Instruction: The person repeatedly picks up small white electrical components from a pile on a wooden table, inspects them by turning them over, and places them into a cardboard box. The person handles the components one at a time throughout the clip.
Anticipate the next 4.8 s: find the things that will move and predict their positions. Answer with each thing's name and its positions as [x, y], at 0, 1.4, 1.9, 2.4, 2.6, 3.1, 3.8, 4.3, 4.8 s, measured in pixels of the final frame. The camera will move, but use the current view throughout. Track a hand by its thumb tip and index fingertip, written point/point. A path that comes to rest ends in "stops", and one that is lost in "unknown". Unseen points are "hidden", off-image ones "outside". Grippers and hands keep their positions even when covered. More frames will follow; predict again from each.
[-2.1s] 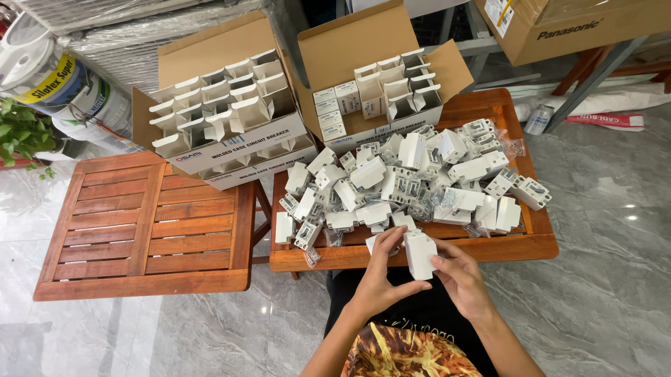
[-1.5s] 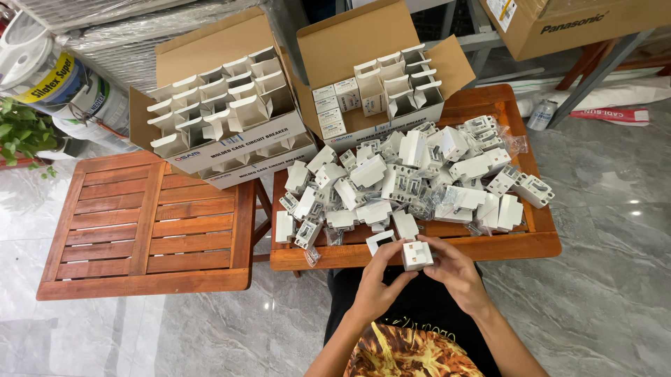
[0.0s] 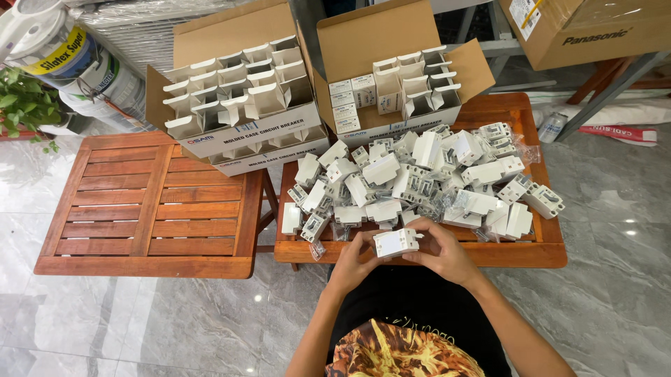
small white cardboard box: hidden [387, 239] [393, 245] [398, 243] [399, 243] [403, 248] stops
small clear bag of screws: [485, 235] [485, 235] [485, 235] [485, 235] [490, 233] [452, 240] [414, 233] [411, 237] [412, 247]
left hand: [391, 259]/[375, 247] [388, 260]/[381, 237] [388, 259]/[381, 236] [388, 259]/[383, 235] [386, 260]/[380, 234] [399, 253]/[393, 228] [408, 239]/[412, 234] [402, 236]/[406, 228] [410, 244]/[412, 233]
right hand: [404, 256]/[406, 229] [392, 256]/[391, 238] [436, 230]/[435, 223] [480, 234]/[496, 230] [500, 235]/[513, 229] [462, 241]/[468, 221] [418, 234]/[414, 227] [416, 235]/[411, 232] [411, 239]/[412, 234]

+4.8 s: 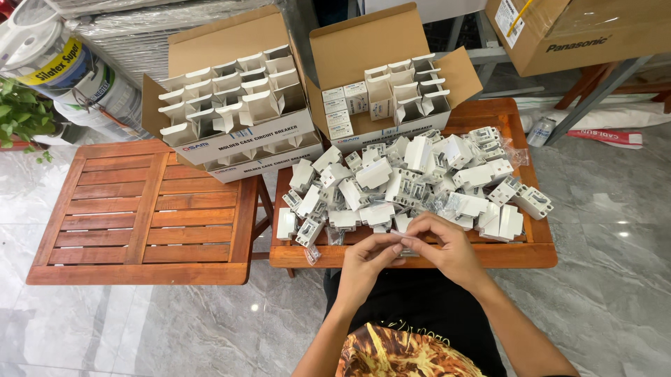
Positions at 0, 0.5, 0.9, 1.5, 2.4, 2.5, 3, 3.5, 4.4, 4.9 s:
left hand: [403, 246]/[404, 236] [389, 246]/[397, 243] [394, 258]/[390, 247] [378, 262]/[376, 248] [379, 263]/[376, 246] [379, 262]/[378, 244] [381, 262]/[380, 256] [377, 257]/[380, 251] [376, 264]/[380, 248] [382, 261]/[376, 240]
right hand: [404, 242]/[404, 237] [412, 255]/[401, 255] [402, 262]/[397, 253] [393, 250]/[395, 253] [401, 250]/[405, 241] [403, 252]/[403, 242] [390, 259]/[391, 256] [390, 258]/[382, 251] [389, 264]/[382, 256] [388, 260]/[385, 243]

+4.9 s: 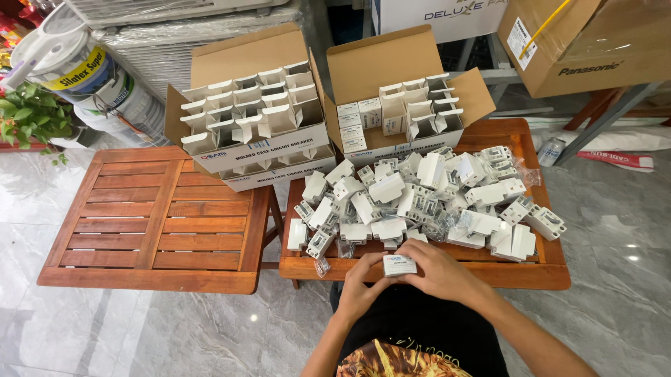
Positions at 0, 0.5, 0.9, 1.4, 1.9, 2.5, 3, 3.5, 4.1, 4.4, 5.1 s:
small white cardboard box: [399, 265] [376, 106] [375, 111] [372, 121] [373, 126] stops
small white cardboard box: [393, 114] hidden hidden hidden [387, 98] [393, 107] [389, 269] [389, 269] [395, 288] [395, 280] [395, 280]
white circuit breaker: [416, 237] [416, 237] [416, 237] [416, 237] [416, 237] [416, 237] [416, 237] [416, 237] [420, 255] [431, 255] [416, 284]
left hand: [393, 277]/[387, 255] [381, 269]/[383, 265] [381, 269]/[384, 266] [381, 269]/[384, 267] [381, 267]/[384, 266] [373, 257]/[372, 245] [390, 273]/[383, 251] [389, 274]/[382, 254] [385, 285]/[372, 274] [393, 289]/[392, 299] [409, 292]/[413, 269]
right hand: [399, 277]/[396, 259] [373, 112]/[372, 94] [371, 117]/[371, 98] [375, 126]/[373, 106] [395, 99]/[391, 92] [397, 89]/[391, 88] [393, 236]/[385, 225] [404, 259]/[403, 242] [418, 269]/[434, 251] [432, 270]/[446, 248] [412, 318]/[416, 301]

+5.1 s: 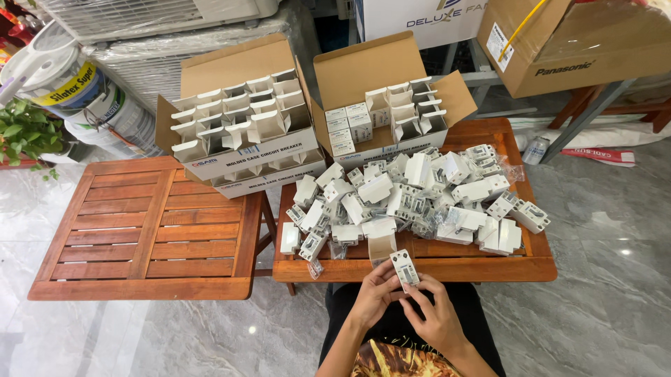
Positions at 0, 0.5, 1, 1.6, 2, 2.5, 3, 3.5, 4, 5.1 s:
white circuit breaker: [405, 269] [401, 273] [402, 281] [401, 280] [401, 280] [398, 275] [400, 261] [398, 264] [398, 263] [411, 255]
left hand: [399, 277]/[402, 256] [394, 279]/[398, 259] [393, 283]/[402, 264] [393, 282]/[401, 265] [393, 283]/[401, 265] [388, 276]/[394, 259] [390, 263]/[397, 249] [388, 264]/[395, 251] [389, 266]/[393, 249] [410, 276]/[394, 240]
right hand: [402, 301]/[404, 283] [408, 291]/[410, 276] [404, 288]/[403, 269] [410, 269]/[399, 265] [408, 269]/[398, 263] [397, 293]/[396, 261] [396, 285]/[392, 249] [395, 286]/[392, 270] [394, 288]/[408, 252] [424, 260]/[416, 243]

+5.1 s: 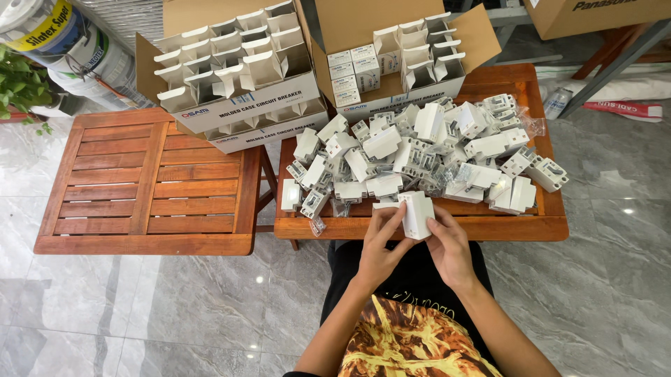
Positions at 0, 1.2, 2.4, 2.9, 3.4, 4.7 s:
white circuit breaker: [416, 215] [428, 225] [426, 222] [424, 224] [415, 233] [428, 230]
left hand: [415, 237]/[400, 200] [433, 249]/[413, 200] [428, 245]/[419, 216] [426, 247]/[411, 216] [410, 239]/[404, 211] [425, 251]/[417, 219]
right hand: [431, 220]/[423, 203] [440, 225]/[433, 205] [447, 216]/[429, 209] [445, 220]/[430, 206] [423, 247]/[425, 216] [450, 217]/[439, 226]

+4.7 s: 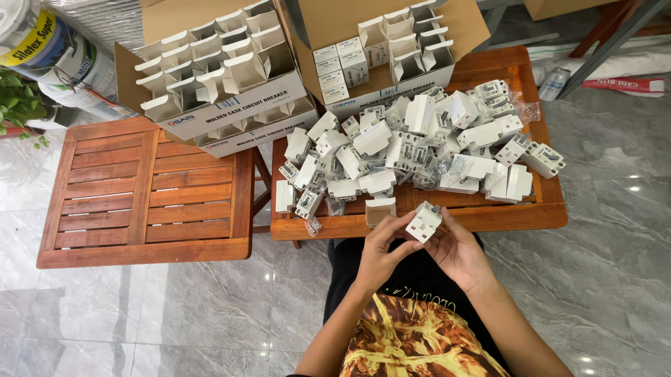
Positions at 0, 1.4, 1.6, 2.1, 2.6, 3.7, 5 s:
white circuit breaker: [424, 222] [413, 231] [424, 216] [376, 215] [386, 218] [380, 223] [378, 225]
left hand: [421, 244]/[412, 212] [405, 250]/[397, 223] [375, 235]/[368, 217] [376, 227]/[376, 206] [379, 232]/[371, 206] [380, 236]/[375, 209] [381, 236]/[376, 210]
right hand: [446, 208]/[436, 217] [414, 243]/[418, 208] [428, 229]/[436, 195] [382, 224]/[391, 197] [389, 229]/[390, 204] [383, 235]/[379, 214] [385, 232]/[381, 215]

